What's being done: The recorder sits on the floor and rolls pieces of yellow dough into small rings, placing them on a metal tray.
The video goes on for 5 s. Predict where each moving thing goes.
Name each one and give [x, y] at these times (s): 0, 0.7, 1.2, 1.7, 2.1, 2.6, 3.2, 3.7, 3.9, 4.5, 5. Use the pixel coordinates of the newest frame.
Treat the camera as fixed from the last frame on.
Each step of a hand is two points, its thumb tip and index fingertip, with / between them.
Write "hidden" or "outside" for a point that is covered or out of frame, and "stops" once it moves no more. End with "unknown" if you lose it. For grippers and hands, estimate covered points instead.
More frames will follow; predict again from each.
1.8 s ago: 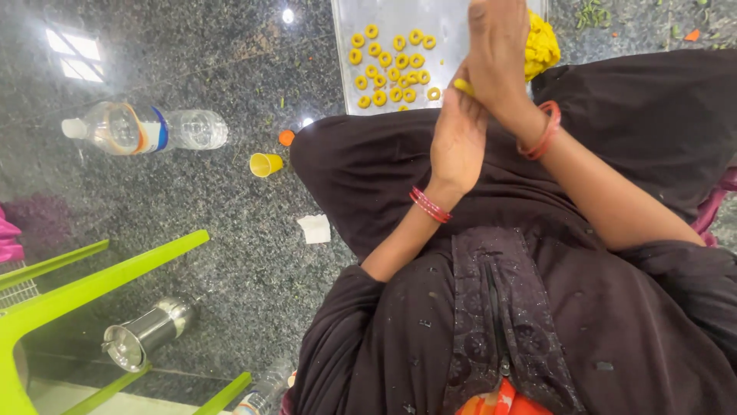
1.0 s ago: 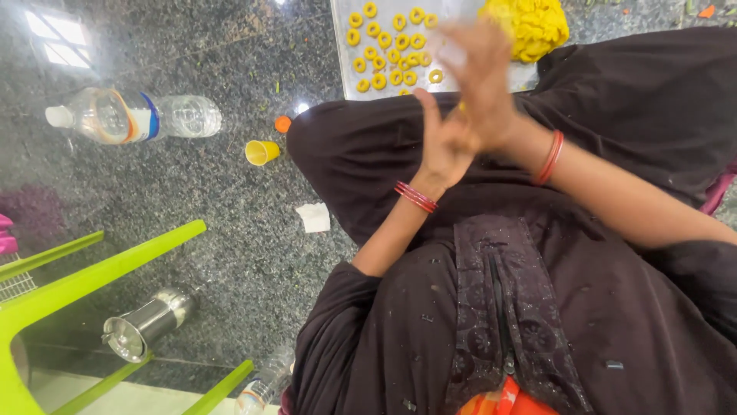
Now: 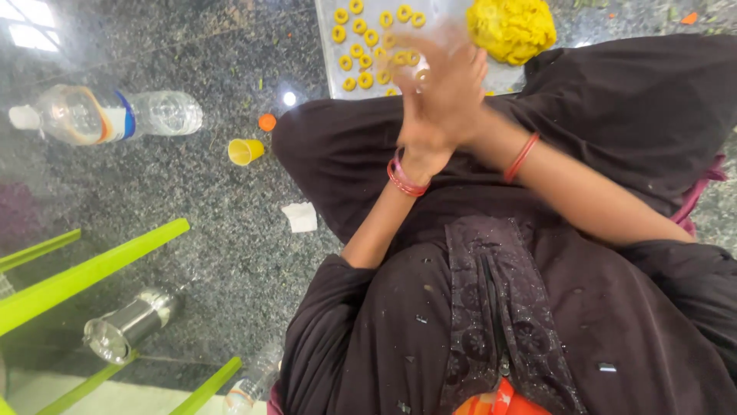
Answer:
small yellow dough piece: hidden hidden hidden hidden hidden hidden [466, 109] [457, 96] hidden hidden hidden
left hand: [412, 75]/[471, 55] [392, 81]/[448, 60] [393, 98]/[426, 49] [399, 75]/[454, 43] [406, 74]/[461, 40] [391, 79]/[452, 43] [385, 84]/[436, 58] [386, 79]/[459, 55] [395, 77]/[469, 51] [417, 96]/[428, 65] [366, 87]/[413, 39]
right hand: [402, 117]/[398, 60] [409, 76]/[427, 23] [391, 109]/[396, 46] [380, 124]/[386, 55] [410, 79]/[432, 29] [413, 63]/[458, 35] [396, 76]/[402, 12] [423, 46]/[427, 9] [399, 91]/[407, 39] [399, 127]/[415, 60] [398, 94]/[427, 40]

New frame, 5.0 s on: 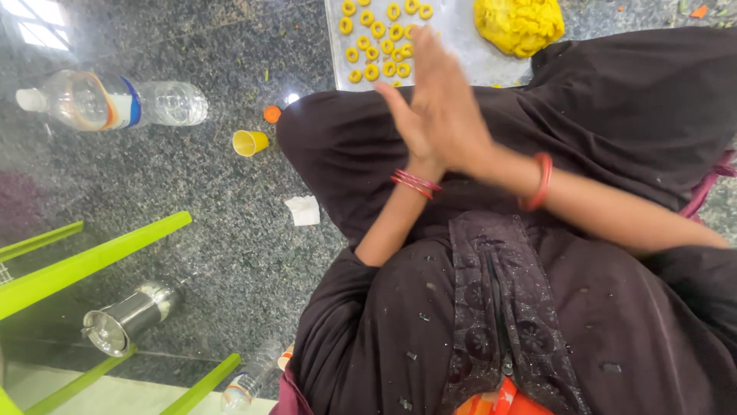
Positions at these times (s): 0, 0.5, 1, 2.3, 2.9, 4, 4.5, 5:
small yellow dough piece: hidden hidden [460, 69] hidden hidden [472, 55] [462, 45] hidden
left hand: [373, 84]/[421, 37] [397, 84]/[446, 38] [410, 92]/[455, 48] [405, 86]/[451, 42] [400, 75]/[441, 35] [417, 79]/[467, 40] [422, 73]/[463, 38] [419, 74]/[451, 50]
right hand: [405, 92]/[435, 38] [432, 56]/[449, 7] [458, 36]/outside [459, 49]/[466, 2] [422, 81]/[440, 26] [470, 37]/outside [457, 32]/outside [448, 31]/outside

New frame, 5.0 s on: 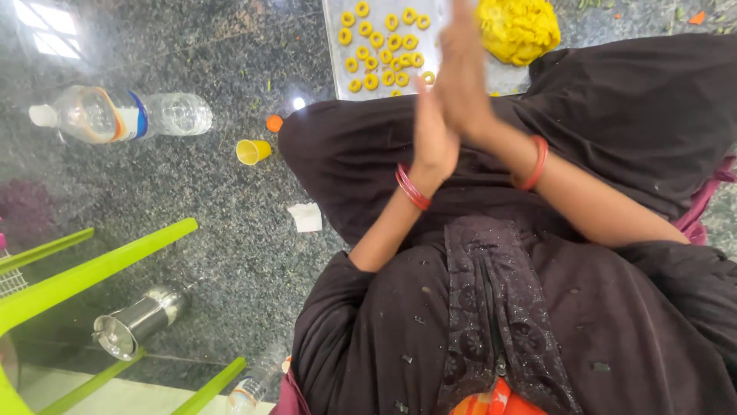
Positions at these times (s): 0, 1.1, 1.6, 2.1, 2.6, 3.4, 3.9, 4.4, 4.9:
small yellow dough piece: hidden [459, 100] [446, 103] [460, 123] [461, 113] [462, 95] stops
left hand: [418, 84]/[449, 61] [441, 94]/[450, 66] [435, 85]/[442, 65] [434, 98]/[450, 81] [434, 101]/[449, 84] [462, 112]/[459, 82] [464, 111]/[455, 80] [453, 104]/[455, 83] [453, 103]/[452, 81]
right hand: [446, 43]/[456, 7] [454, 109]/[457, 94] [466, 109]/[448, 74] [474, 115]/[467, 105] [479, 108]/[478, 97] [479, 95]/[483, 84] [470, 100]/[477, 83] [477, 95]/[473, 80] [479, 91]/[472, 78]

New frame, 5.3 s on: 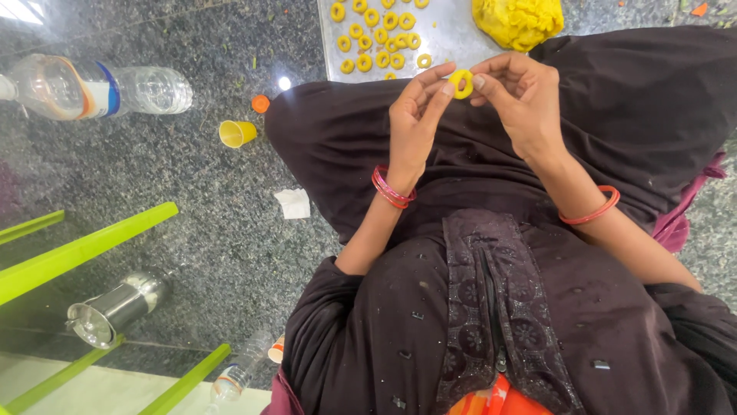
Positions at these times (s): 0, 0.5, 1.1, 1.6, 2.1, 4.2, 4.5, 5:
small yellow dough piece: [462, 84] [465, 81] [469, 86] [461, 91] [456, 95] [367, 35] stops
left hand: [451, 89]/[454, 67] [450, 89]/[455, 66] [456, 92]/[458, 73] [448, 90]/[459, 87] [449, 94]/[458, 86] [417, 47]/[428, 39] [418, 52]/[439, 26] [441, 83]/[461, 70]
right hand: [476, 78]/[475, 71] [477, 79]/[480, 65] [477, 81]/[478, 64] [470, 87]/[466, 73] [463, 95]/[459, 81] [735, 32]/[721, 24] [432, 115]/[431, 74] [478, 31]/outside

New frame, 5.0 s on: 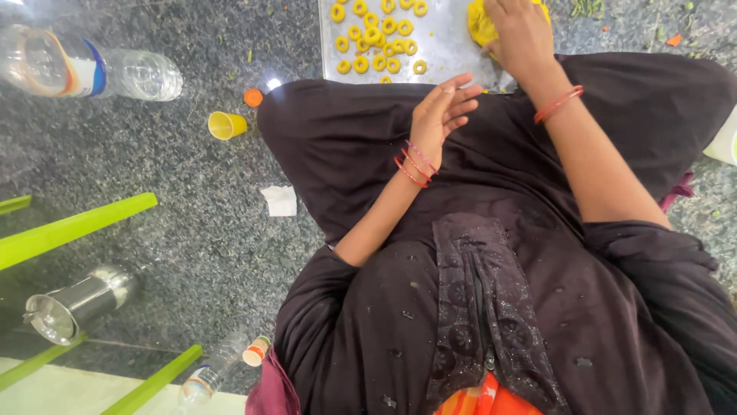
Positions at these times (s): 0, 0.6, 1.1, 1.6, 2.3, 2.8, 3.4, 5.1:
left hand: [450, 88]/[468, 78] [452, 108]/[469, 102] [447, 102]/[467, 98] [447, 103]/[467, 100] [448, 103]/[468, 99] [446, 105]/[466, 100] [447, 102]/[467, 99] [435, 74]/[436, 66]
right hand: [485, 45]/[494, 9] [481, 29]/[494, 18] [498, 28]/[494, 16] [501, 22]/[511, 14] [515, 20]/[513, 7] [513, 28]/[516, 36] [543, 11]/[532, 34] outside

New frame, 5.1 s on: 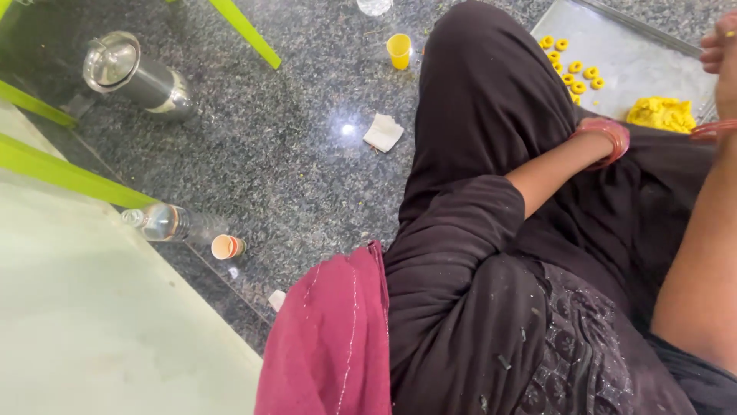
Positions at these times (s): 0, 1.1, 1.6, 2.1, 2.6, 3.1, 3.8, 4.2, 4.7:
small yellow dough piece: [730, 33] [696, 71] hidden hidden hidden hidden hidden hidden hidden
left hand: [610, 146]/[613, 143] [596, 199]/[592, 196] [588, 70]/[595, 66] [607, 62]/[635, 55] [634, 41]/[674, 32] [629, 55]/[678, 70] [634, 63]/[681, 85] [643, 58]/[686, 72] [628, 64]/[671, 24]
right hand: [730, 38]/[713, 45] [684, 69]/[681, 65] [613, 93]/[604, 88] [643, 73]/[674, 49] [664, 65]/[693, 19] [702, 35]/outside [711, 39]/outside [718, 36]/outside [619, 81]/[680, 21]

